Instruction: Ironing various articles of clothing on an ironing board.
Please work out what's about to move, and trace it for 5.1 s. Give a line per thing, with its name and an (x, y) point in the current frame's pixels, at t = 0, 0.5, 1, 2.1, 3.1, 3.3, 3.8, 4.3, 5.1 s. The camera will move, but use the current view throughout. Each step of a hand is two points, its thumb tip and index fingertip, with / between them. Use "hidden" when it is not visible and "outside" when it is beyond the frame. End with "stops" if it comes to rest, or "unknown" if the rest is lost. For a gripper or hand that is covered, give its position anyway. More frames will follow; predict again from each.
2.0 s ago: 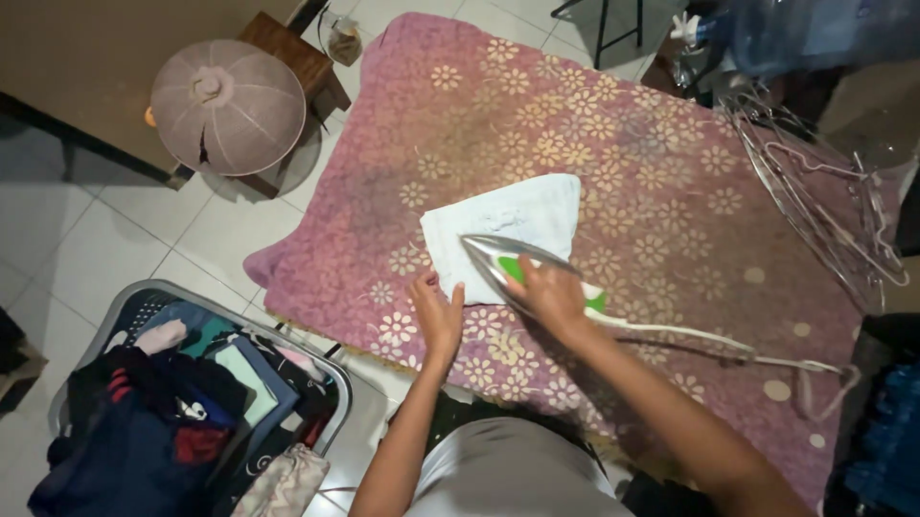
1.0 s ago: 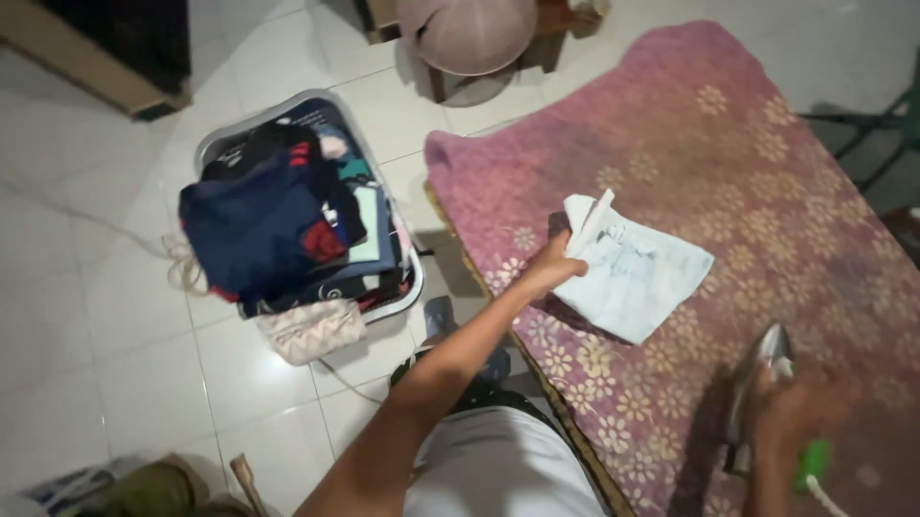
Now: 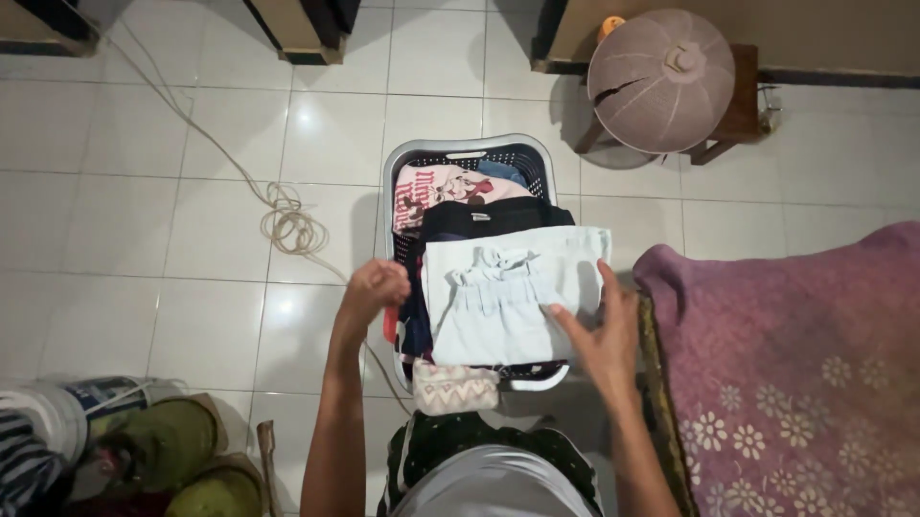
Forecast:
folded pale blue shorts: (510, 294) (524, 278) stops
pink Minnie Mouse sweatshirt: (453, 190) (456, 196) (554, 113) (816, 396) outside outside outside outside (917, 349)
left hand: (402, 278)/(403, 276) (409, 207)/(404, 214) (530, 92)/(533, 97) (765, 425)/(789, 393) outside outside (801, 318)/(791, 327) (777, 308)/(766, 313) (783, 302)/(787, 299)
right hand: (549, 313)/(602, 261) (600, 268)/(601, 261) (610, 200)/(606, 203) (910, 516)/(917, 501) outside outside outside outside outside

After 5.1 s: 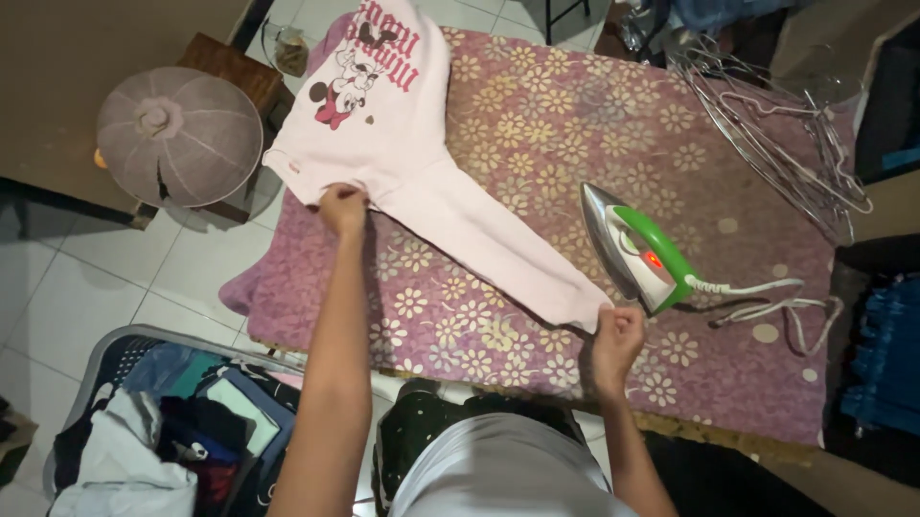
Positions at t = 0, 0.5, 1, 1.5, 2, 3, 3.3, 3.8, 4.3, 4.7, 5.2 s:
green and white iron: (637, 254) (637, 254) (637, 254) (637, 254) (637, 254) (496, 225) (534, 296) (443, 271) (426, 272) (526, 307) (445, 278)
pink Minnie Mouse sweatshirt: (388, 144) (394, 141) (403, 141) (409, 172) (390, 171) (385, 160) (389, 176) (379, 168) (395, 166) (392, 169) (401, 172)
left hand: (359, 193)/(357, 190) (372, 191)/(375, 182) (384, 194)/(385, 186) (382, 241)/(379, 238) (463, 229)/(467, 198) (390, 219)/(362, 209) (356, 244)/(350, 245) (339, 226)/(326, 234) (340, 224)/(335, 229) (362, 241)/(359, 257) (358, 240)/(359, 249)
right hand: (605, 306)/(608, 314) (601, 304)/(622, 292) (577, 323)/(600, 288) (608, 338)/(626, 312) (553, 316)/(572, 286) (472, 211)/(480, 198) (509, 287)/(511, 266) (420, 263)/(423, 244) (403, 269)/(404, 250) (504, 305)/(503, 282) (419, 270)/(417, 251)

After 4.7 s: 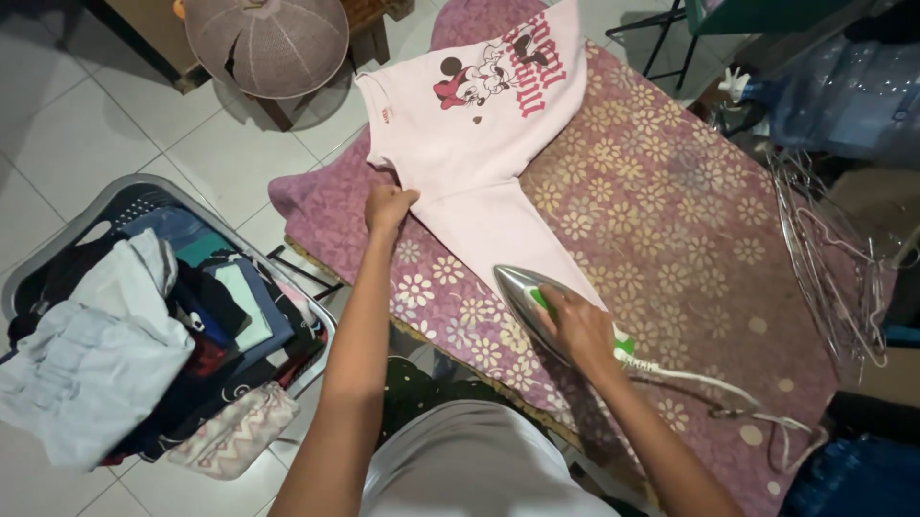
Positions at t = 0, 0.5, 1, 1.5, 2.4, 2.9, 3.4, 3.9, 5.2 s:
green and white iron: (558, 317) (493, 259) (540, 235) (535, 227) (589, 286) (668, 287) (668, 285) (668, 275) (568, 209)
pink Minnie Mouse sweatshirt: (471, 139) (478, 145) (477, 144) (474, 145) (474, 147) (479, 147) (530, 110) (553, 129) (553, 129)
left hand: (416, 194)/(406, 207) (413, 191)/(410, 200) (410, 186)/(409, 193) (410, 189)/(408, 192) (410, 190)/(408, 190) (420, 188)/(417, 188) (537, 31)/(530, 20) (521, 268)/(504, 230) (509, 208)/(505, 209)
right hand: (535, 307)/(542, 286) (470, 242)/(474, 224) (518, 220)/(524, 202) (503, 213)/(512, 199) (570, 275)/(573, 259) (654, 256)/(671, 246) (518, 314)/(509, 303) (681, 275)/(704, 256) (576, 192)/(594, 184)

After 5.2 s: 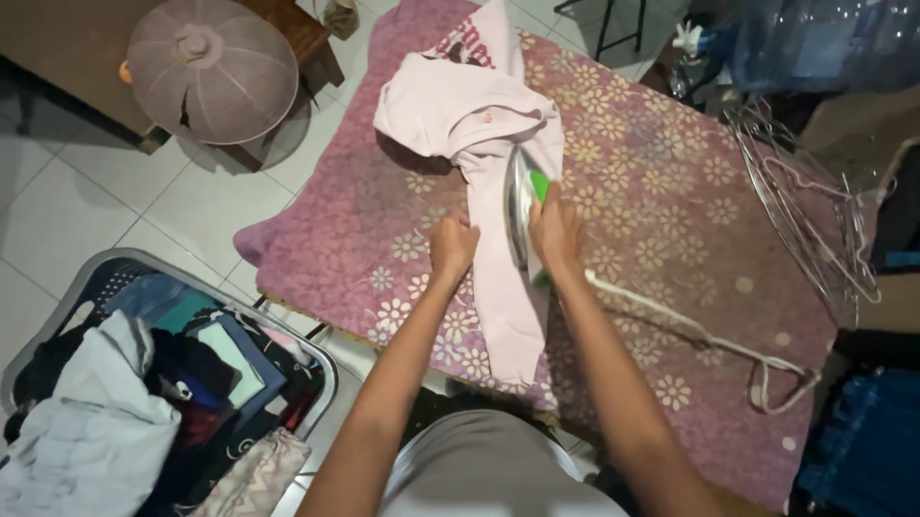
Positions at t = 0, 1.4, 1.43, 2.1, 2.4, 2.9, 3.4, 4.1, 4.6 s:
green and white iron: (532, 215) (515, 301) (517, 306) (537, 329) (501, 318) (517, 249) (567, 209) (638, 188) (659, 192)
pink Minnie Mouse sweatshirt: (484, 136) (484, 136) (484, 136) (484, 136) (484, 136) (484, 136) (484, 136) (484, 136) (486, 162)
left hand: (473, 225)/(469, 227) (486, 349)/(475, 356) (486, 351)/(475, 357) (461, 352)/(453, 367) (417, 287)/(416, 289) (480, 363)/(505, 346) (484, 370)/(511, 350) (498, 377)/(515, 361) (437, 266)/(434, 275)
right hand: (533, 199)/(550, 188) (508, 296)/(521, 263) (510, 296)/(521, 264) (527, 339)/(521, 315) (485, 336)/(482, 308) (508, 228)/(520, 214) (554, 193)/(562, 172) (625, 173)/(639, 154) (502, 72)/(505, 69)

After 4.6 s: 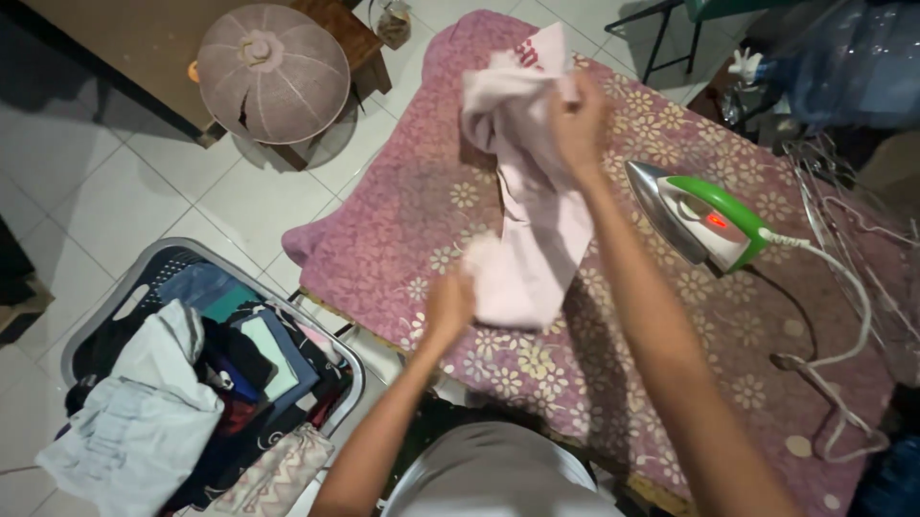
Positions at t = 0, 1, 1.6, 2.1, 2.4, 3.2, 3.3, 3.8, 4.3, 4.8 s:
green and white iron: (696, 218) (696, 218) (696, 218) (696, 218) (699, 213) (588, 277) (572, 260) (616, 270) (560, 269) (624, 316)
pink Minnie Mouse sweatshirt: (529, 180) (524, 201) (477, 197) (492, 191) (480, 190) (463, 181) (466, 181) (470, 193) stops
left hand: (469, 277)/(466, 286) (488, 255)/(482, 230) (396, 288)/(400, 250) (526, 244)/(547, 227) (536, 217)/(539, 211) (495, 191)/(497, 186) (500, 198)/(509, 185) (388, 261)/(379, 248) (380, 263)/(370, 259) (373, 260)/(367, 260)
right hand: (551, 92)/(554, 89) (651, 168)/(643, 150) (652, 343)/(663, 335) (707, 337)/(739, 327) (690, 205)/(709, 180) (561, 258)/(571, 241) (549, 242)/(561, 232) (596, 248)/(599, 228) (539, 247)/(550, 232) (595, 296)/(596, 277)

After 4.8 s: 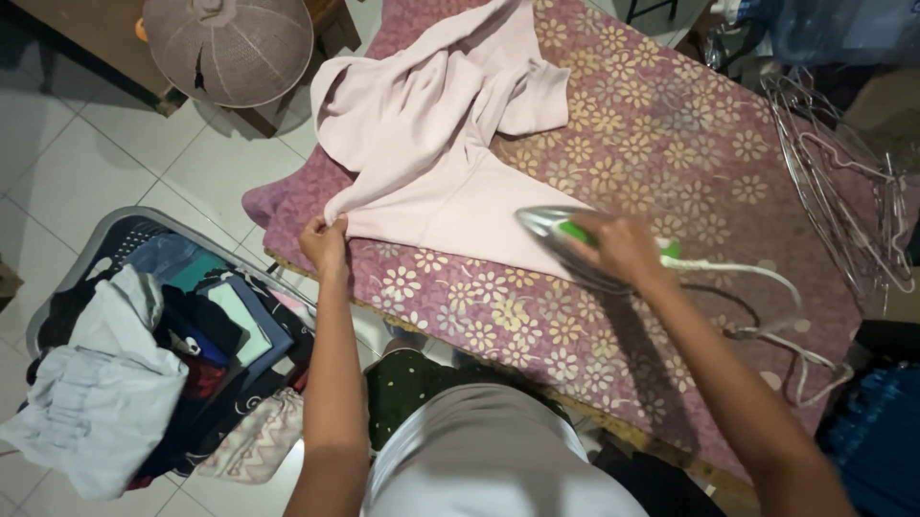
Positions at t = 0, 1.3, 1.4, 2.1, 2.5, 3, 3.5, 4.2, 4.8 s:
green and white iron: (592, 248) (462, 232) (491, 224) (575, 216) (668, 278) (710, 273) (710, 273) (614, 201) (583, 204)
pink Minnie Mouse sweatshirt: (438, 139) (436, 140) (434, 140) (434, 142) (430, 138) (447, 114) (499, 99) stops
left hand: (344, 213)/(338, 214) (345, 217)/(340, 214) (344, 219)/(338, 216) (344, 219)/(337, 216) (342, 212)/(330, 207) (344, 69)/(370, 47) (520, 238)/(503, 210) (499, 293)/(489, 289) (509, 218)/(499, 217)
right hand: (566, 234)/(568, 215) (437, 229)/(444, 211) (466, 217)/(476, 201) (557, 197)/(567, 179) (668, 251)/(684, 236) (550, 283)/(539, 252) (539, 316)/(541, 313) (633, 177)/(640, 177) (596, 178)/(604, 181)

